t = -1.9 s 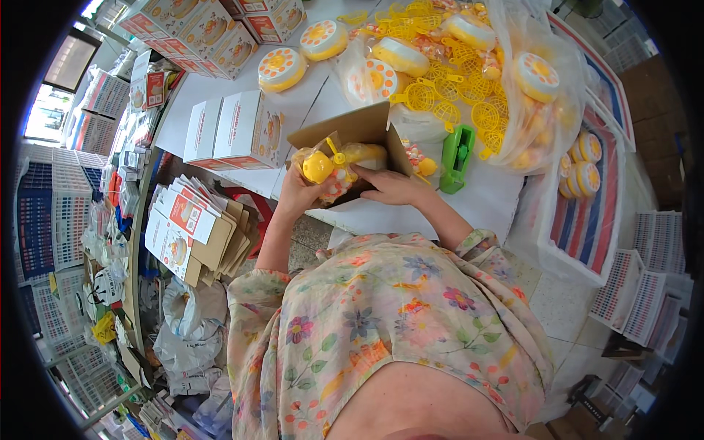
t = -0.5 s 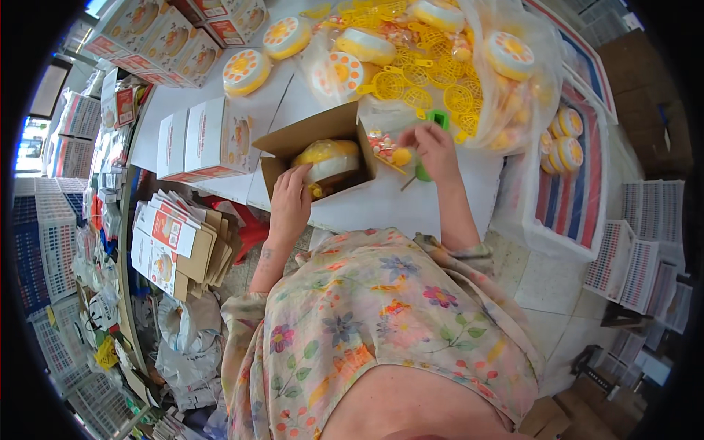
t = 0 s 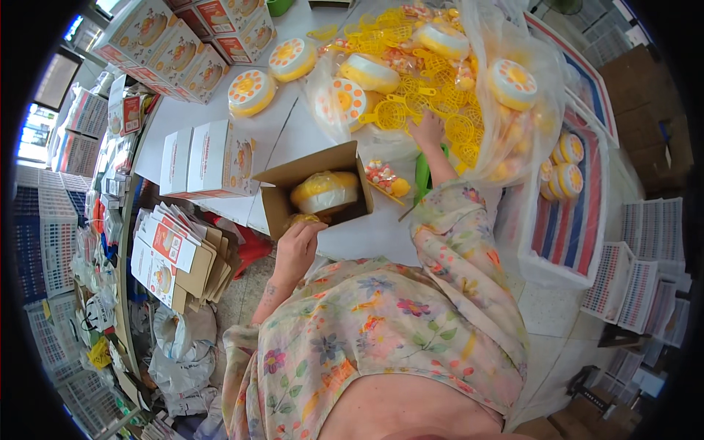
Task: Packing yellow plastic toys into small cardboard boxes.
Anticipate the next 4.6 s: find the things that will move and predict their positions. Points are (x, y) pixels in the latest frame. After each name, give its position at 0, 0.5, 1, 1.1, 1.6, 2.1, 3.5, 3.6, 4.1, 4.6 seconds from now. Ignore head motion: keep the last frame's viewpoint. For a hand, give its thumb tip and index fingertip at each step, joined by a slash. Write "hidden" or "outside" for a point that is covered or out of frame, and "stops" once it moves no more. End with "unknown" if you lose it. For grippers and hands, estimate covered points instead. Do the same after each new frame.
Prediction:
white printed cardboard box: (316, 190) (316, 189) (295, 194) (295, 194) (295, 194) (295, 194) (317, 191) (312, 194) (319, 191) (321, 186)
bag of small yellow toys: (304, 222) (302, 218) (289, 233) (289, 233) (289, 233) (289, 233) (289, 233) (289, 233) hidden hidden
yellow plastic net scoops: hidden (398, 109) (383, 174) (386, 188) (353, 179) (342, 184) (348, 198) (344, 202) (337, 205) (337, 205)
left hand: (316, 234)/(324, 227) (318, 232)/(327, 225) (363, 209)/(339, 158) (370, 222)/(360, 162) (327, 211)/(352, 190) (331, 245)/(347, 196) (257, 209)/(255, 195) (265, 212)/(264, 197) (310, 206)/(286, 189) (306, 203)/(276, 186)
right hand: (411, 123)/(425, 107) (384, 121)/(386, 111) (399, 200)/(404, 155) (400, 217)/(396, 176) (359, 219)/(343, 200) (343, 238)/(320, 223) (358, 206)/(347, 196) (344, 205)/(333, 193) (353, 195)/(369, 165) (348, 200)/(367, 161)

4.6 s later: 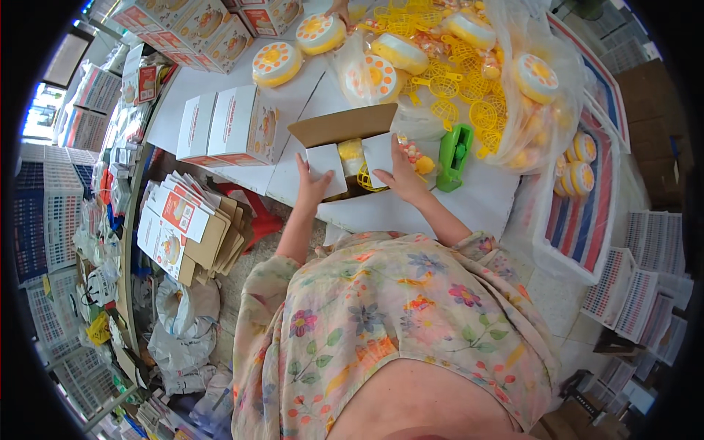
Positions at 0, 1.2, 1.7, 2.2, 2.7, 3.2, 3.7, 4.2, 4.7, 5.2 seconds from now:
white printed cardboard box: (349, 157) (354, 170) (352, 167) (354, 163) (362, 161) (361, 161) (361, 162) (361, 162) (360, 166) (278, 133)
left hand: (331, 174)/(300, 155) (341, 203)/(346, 157) (341, 207)/(344, 170) (363, 205)/(373, 180) (370, 195)/(378, 180) unknown
right hand: (376, 172)/(396, 136) (385, 193)/(362, 155) (385, 196)/(370, 171) (391, 188)/(377, 168) (455, 178)/(457, 178) (453, 194)/(450, 197) (393, 197)/(392, 198) (376, 191)/(378, 195) (384, 191)/(403, 165) (307, 139)/(318, 124)

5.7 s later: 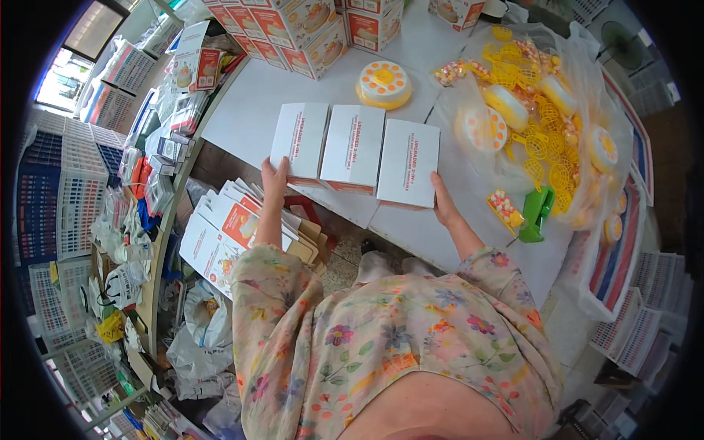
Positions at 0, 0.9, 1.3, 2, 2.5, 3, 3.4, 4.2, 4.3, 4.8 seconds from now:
white printed cardboard box: (408, 163) (361, 131) stops
white printed cardboard box: (353, 147) (306, 130) stops
white printed cardboard box: (299, 142) (259, 128) stops
white printed folding carton: (229, 240) (229, 240) (237, 255) (213, 265) (489, 266) (488, 211) (492, 230) (471, 224) (473, 224) (480, 246)
left hand: (283, 157)/(271, 157) (239, 172)/(219, 165) (242, 294)/(230, 307) (199, 312)/(190, 313) (503, 313)/(517, 283) (447, 211)/(435, 193) (439, 227)/(436, 216) (448, 226)/(429, 202) (447, 230)/(432, 203) (451, 264)/(464, 244)
right hand: (431, 175)/(428, 164) (398, 143)/(391, 147) (396, 203)/(393, 207) (392, 246)/(383, 234) (495, 265)/(502, 249) (538, 244)/(539, 234) (544, 254)/(543, 242) (510, 251)/(509, 227) (513, 243)/(516, 217) (515, 243)/(512, 222)

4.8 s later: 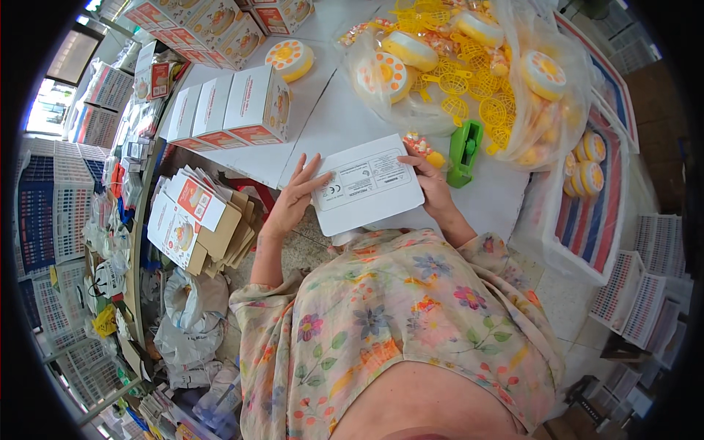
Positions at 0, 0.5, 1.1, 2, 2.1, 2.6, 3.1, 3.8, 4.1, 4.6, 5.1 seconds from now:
white printed folding carton: (365, 184) (365, 175) (370, 174) (379, 161) (380, 159) (379, 159) (378, 161) (347, 182) (331, 141) (350, 153) (352, 159)
round yellow and white toy: (383, 76) (383, 76) (383, 76) (383, 76) (383, 76) (383, 76) (383, 76) (383, 76) (383, 76) (383, 76) (398, 82)
left hand: (321, 200)/(329, 178) (348, 219)/(342, 163) (353, 224)/(362, 201) (380, 201)/(398, 182) (381, 200)/(399, 182) (385, 201)/(397, 181) (383, 203)/(393, 180) (265, 174)/(289, 168) (295, 200)/(270, 165) (317, 190)/(305, 172) (359, 208)/(362, 181)
right hand: (409, 177)/(401, 153) (396, 200)/(370, 167) (404, 172)/(403, 145) (466, 166)/(466, 171) (468, 171)/(467, 175) (439, 190)/(439, 194) (397, 194)/(397, 198) (411, 170)/(404, 166) (399, 170)/(395, 146) (411, 88)/(413, 87) (406, 85)/(425, 79)

